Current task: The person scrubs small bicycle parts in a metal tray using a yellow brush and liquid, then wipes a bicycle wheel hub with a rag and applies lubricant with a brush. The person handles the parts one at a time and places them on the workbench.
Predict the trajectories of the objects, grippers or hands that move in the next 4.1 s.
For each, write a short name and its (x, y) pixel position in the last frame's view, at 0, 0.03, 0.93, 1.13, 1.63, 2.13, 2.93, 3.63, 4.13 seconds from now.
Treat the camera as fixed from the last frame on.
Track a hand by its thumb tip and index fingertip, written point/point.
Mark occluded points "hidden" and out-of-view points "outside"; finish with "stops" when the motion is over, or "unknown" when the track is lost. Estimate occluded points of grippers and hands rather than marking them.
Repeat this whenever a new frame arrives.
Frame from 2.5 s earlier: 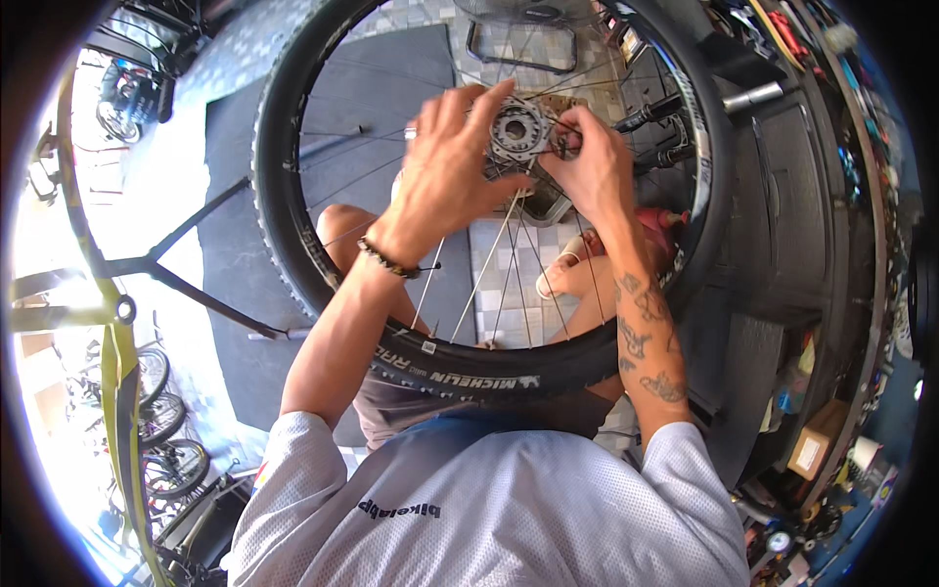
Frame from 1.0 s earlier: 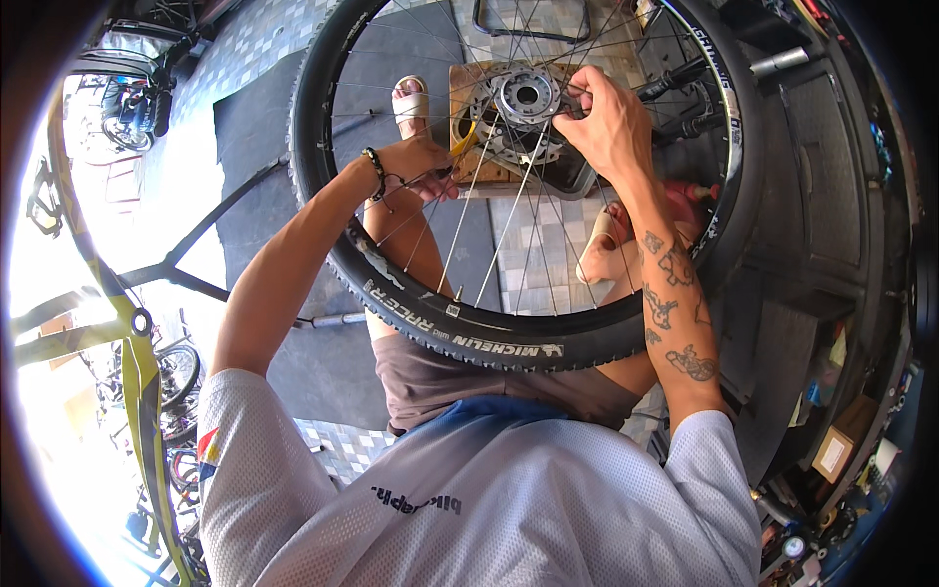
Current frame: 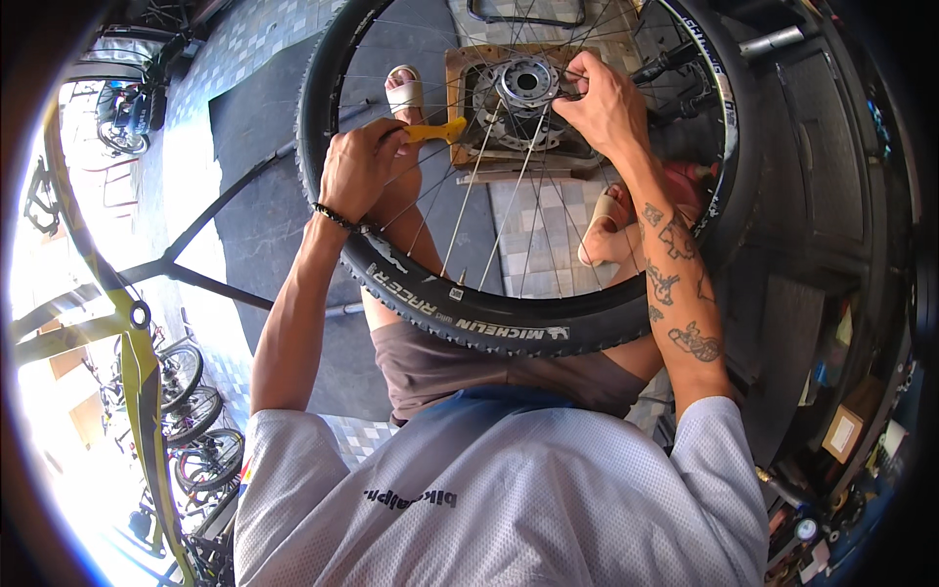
bicycle wheel with black Michelin tire: (522, 97) (522, 97) (530, 95) (541, 90) (551, 90) (541, 87) (534, 96) stops
yellow-handled brush: (434, 132) (433, 133) (419, 131) (415, 132) (424, 126) (500, 43) (531, 40) (551, 45) (535, 28)
left hand: (396, 135)/(397, 129) (394, 136)/(396, 130) (375, 142)/(382, 136) (373, 144)/(378, 140) (377, 135)/(379, 129) (436, 37)/(435, 30) (534, 57)/(531, 44) (549, 58)/(555, 50) (535, 49)/(544, 39)
right hand: (557, 97)/(571, 74) (558, 98)/(572, 74) (561, 97)/(576, 74) (572, 94)/(588, 71) (582, 94)/(599, 72) (570, 93)/(587, 74) stops

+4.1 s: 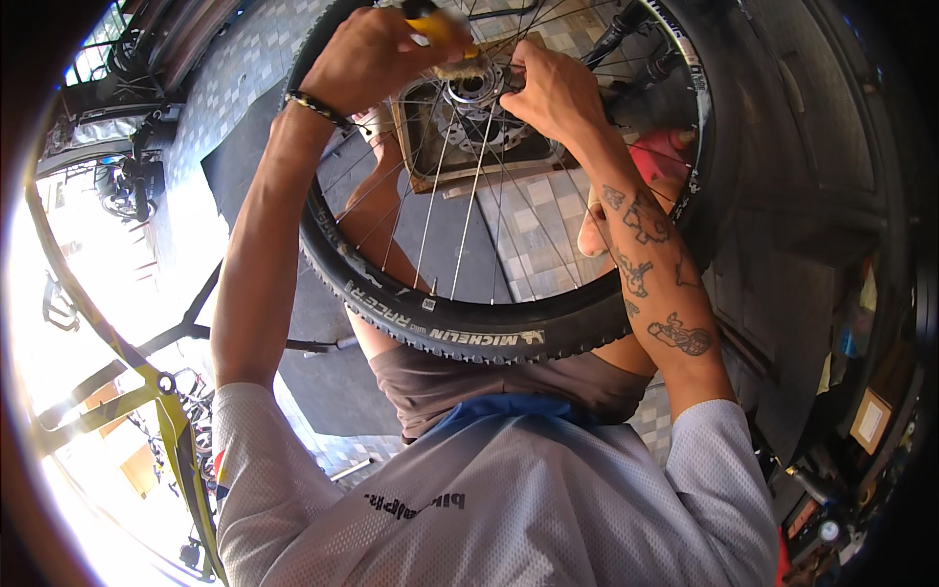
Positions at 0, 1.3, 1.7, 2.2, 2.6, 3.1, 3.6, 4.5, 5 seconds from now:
yellow-handled brush: (445, 35) (472, 56) (477, 61) (471, 74) (421, 66) (443, 71) (462, 55) (460, 36) (427, 37)
left hand: (450, 57)/(458, 43) (473, 71)/(473, 55) (488, 72)/(492, 55) (483, 71)/(490, 58) (443, 76)/(455, 55) (459, 76)/(480, 56) (479, 62)/(474, 42) (475, 55)/(447, 56) (452, 42)/(451, 42)

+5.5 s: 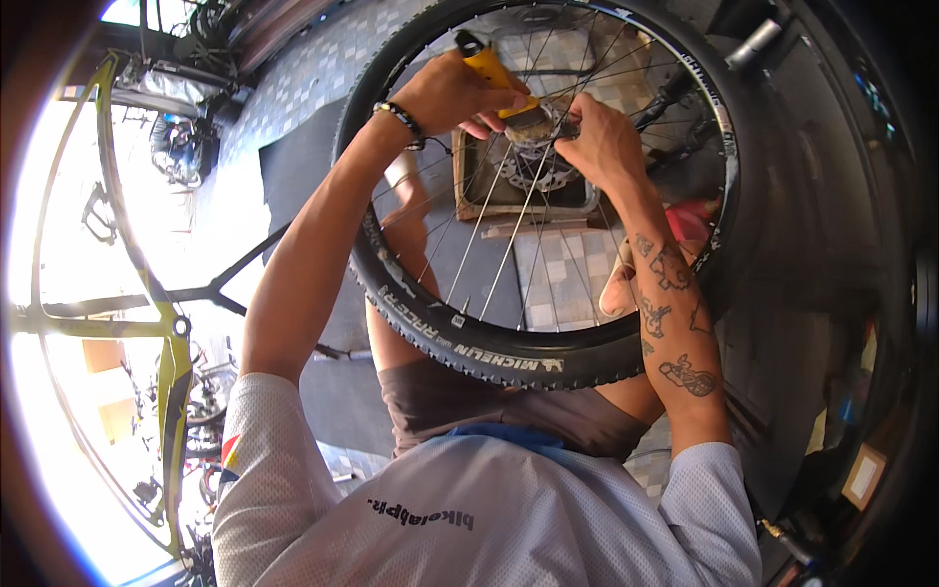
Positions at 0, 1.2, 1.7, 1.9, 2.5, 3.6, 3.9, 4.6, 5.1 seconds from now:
yellow-handled brush: (500, 82) (534, 88) (546, 92) (534, 95) (531, 80) (530, 85) (463, 71) (446, 220) (526, 202)
left hand: (521, 97)/(519, 93) (545, 114)/(533, 108) (546, 112)/(538, 97) (536, 114)/(528, 99) (534, 111)/(509, 98) (531, 120)/(515, 101) (483, 97)/(473, 85) (451, 220)/(449, 205) (520, 206)/(519, 197)

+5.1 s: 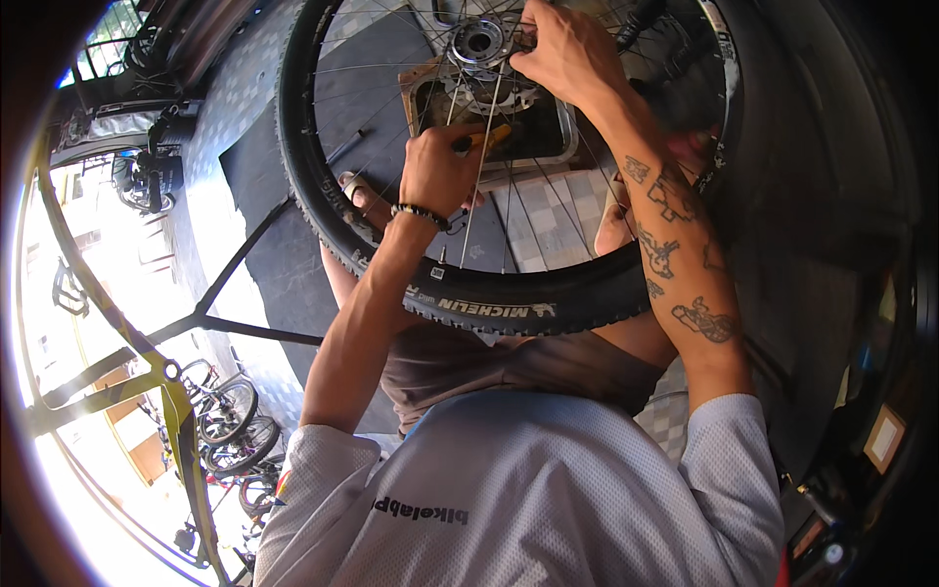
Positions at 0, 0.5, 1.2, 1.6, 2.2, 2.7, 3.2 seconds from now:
yellow-handled brush: (491, 136) (469, 128) (393, 166) (434, 28) (439, 19) (446, 17) (472, 26)
left hand: (485, 142)/(483, 133) (474, 138)/(475, 130) (379, 174)/(381, 161) (421, 21)/(416, 14) (454, 26)/(457, 14) (464, 30)/(470, 16) (480, 44)/(467, 39)
right hand: (520, 48)/(533, 21) (521, 44)/(533, 22) (527, 49)/(540, 27) (527, 51)/(537, 25) (525, 54)/(533, 28) (525, 62)/(533, 35) (528, 61)/(542, 39)

